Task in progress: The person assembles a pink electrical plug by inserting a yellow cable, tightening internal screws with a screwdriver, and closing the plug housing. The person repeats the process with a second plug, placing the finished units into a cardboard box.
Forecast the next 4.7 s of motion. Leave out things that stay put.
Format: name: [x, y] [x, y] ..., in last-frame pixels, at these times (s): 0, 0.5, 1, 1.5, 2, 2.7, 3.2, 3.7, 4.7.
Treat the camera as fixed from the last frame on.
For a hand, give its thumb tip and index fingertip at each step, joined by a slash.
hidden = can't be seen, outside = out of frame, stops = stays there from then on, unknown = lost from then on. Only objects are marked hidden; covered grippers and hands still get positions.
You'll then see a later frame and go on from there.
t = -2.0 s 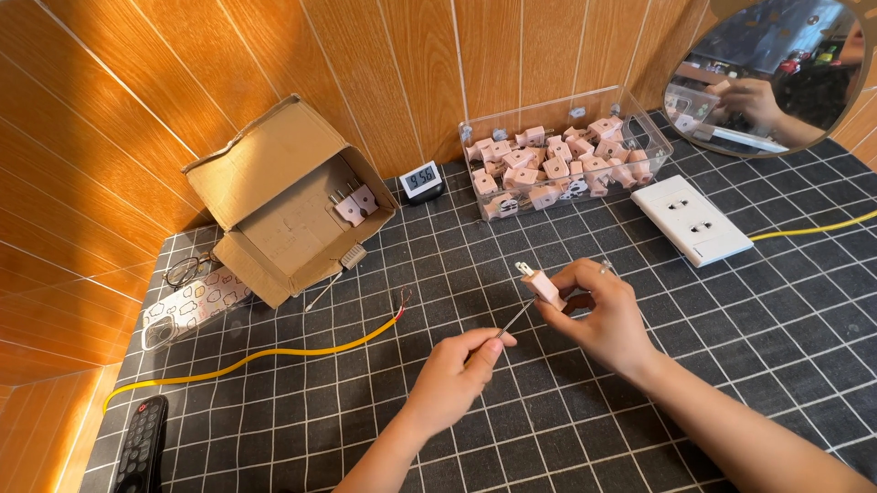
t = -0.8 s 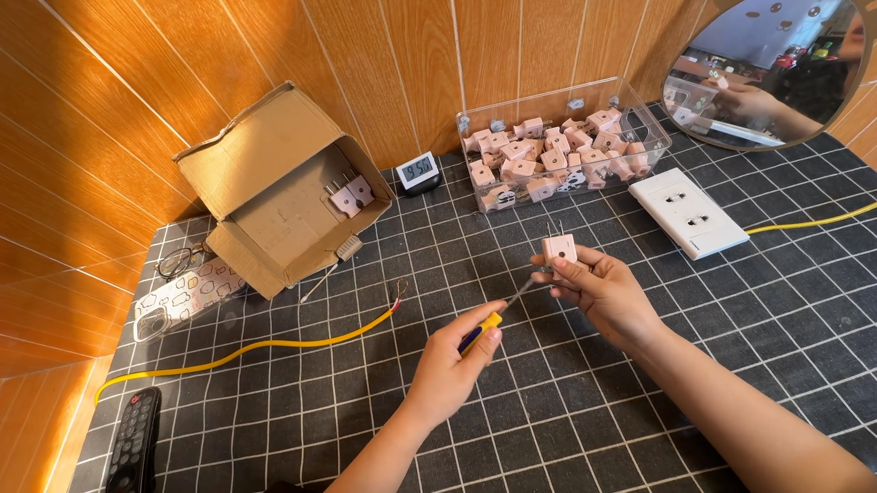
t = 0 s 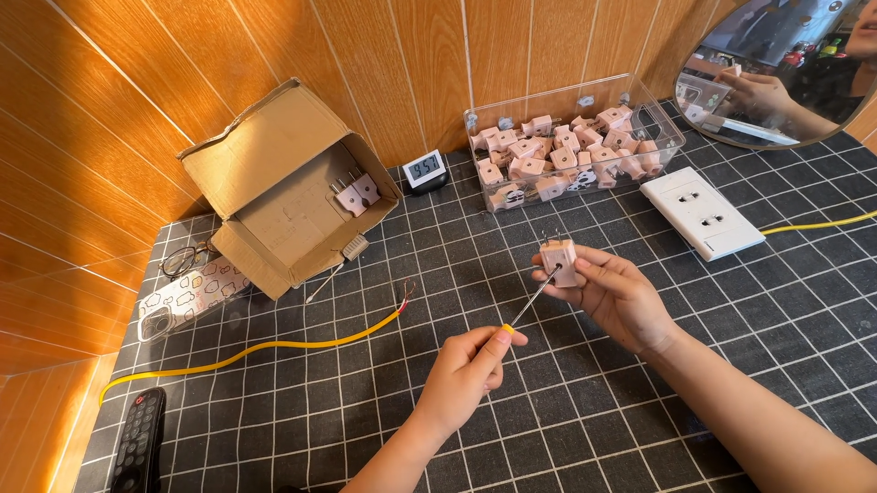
yellow and blue screwdriver: [511, 326] [500, 321] [491, 319] [479, 324] stops
pink electrical plug: [559, 263] [554, 268] [552, 259] [489, 322] [332, 229] [332, 212] stops
left hand: [505, 333]/[528, 346] [502, 327]/[510, 338] [492, 331]/[491, 315] [486, 332]/[473, 297] [336, 238]/[325, 222] [320, 211]/[298, 189] [436, 182]/[452, 186] [499, 172]/[527, 160] [508, 338]/[499, 288]
right hand: [576, 263]/[544, 247] [562, 278]/[542, 257] [551, 271]/[547, 248] [502, 324]/[482, 315] [503, 331]/[494, 324] [503, 347]/[491, 338] [500, 347]/[489, 339] [503, 348]/[496, 341] [528, 290]/[518, 281]

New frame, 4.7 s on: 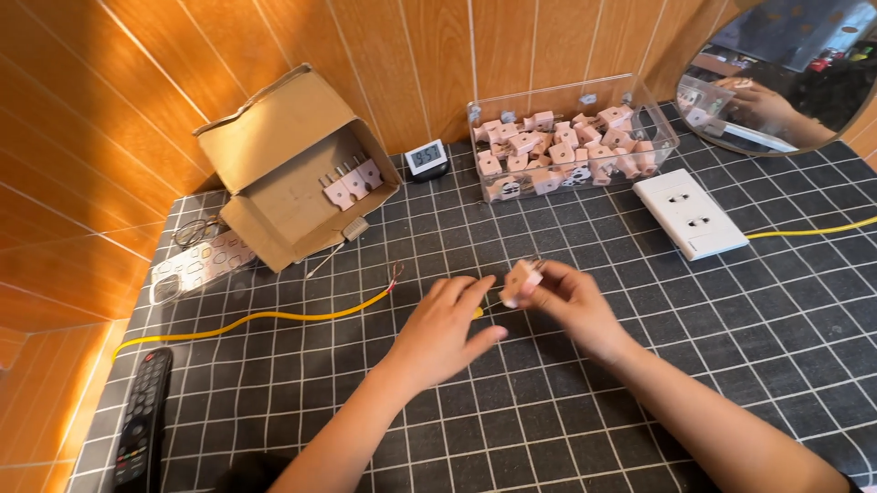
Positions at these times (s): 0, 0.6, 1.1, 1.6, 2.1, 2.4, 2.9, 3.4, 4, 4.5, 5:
yellow and blue screwdriver: [478, 312] [467, 278] [476, 292] [469, 293] [472, 296] stops
pink electrical plug: [521, 282] [552, 260] [545, 259] [540, 262] [539, 261] [544, 263] [542, 261] [534, 264] stops
left hand: [496, 331]/[491, 280] [466, 295]/[462, 275] [468, 306]/[473, 281] [460, 305]/[463, 284] [464, 307]/[466, 289] stops
right hand: [519, 284]/[510, 275] [561, 251]/[538, 253] [564, 249]/[530, 243] [558, 256]/[527, 243] [554, 256]/[528, 242] [540, 265]/[532, 252] [542, 256]/[529, 251] [552, 259]/[526, 249] [542, 261]/[528, 254] stops

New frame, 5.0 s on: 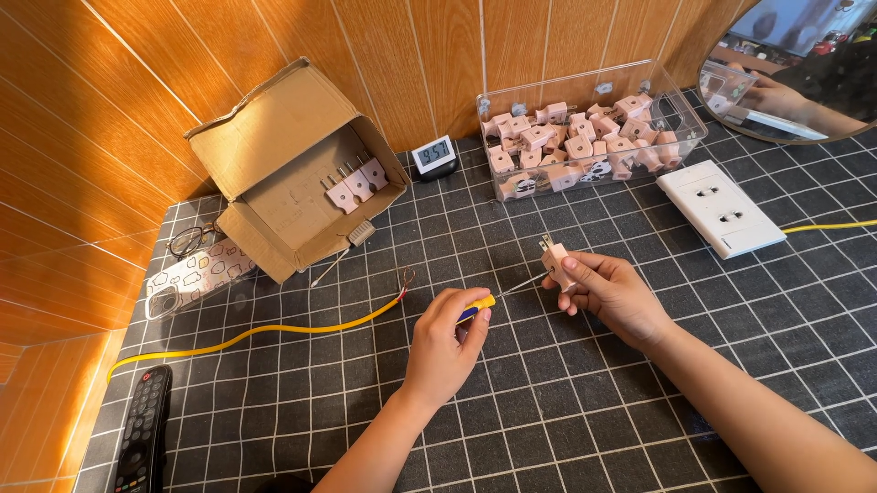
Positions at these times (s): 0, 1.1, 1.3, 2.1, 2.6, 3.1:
left hand: [485, 309]/[489, 294] [483, 313]/[489, 285] [494, 323]/[502, 301] [478, 302]/[484, 280] [483, 299]/[488, 283] [461, 288]/[476, 289]
right hand: [565, 259]/[546, 256] [570, 267]/[560, 237] [567, 269]/[557, 238] [558, 269]/[549, 244] [559, 267]/[550, 241] [551, 272]/[543, 249]

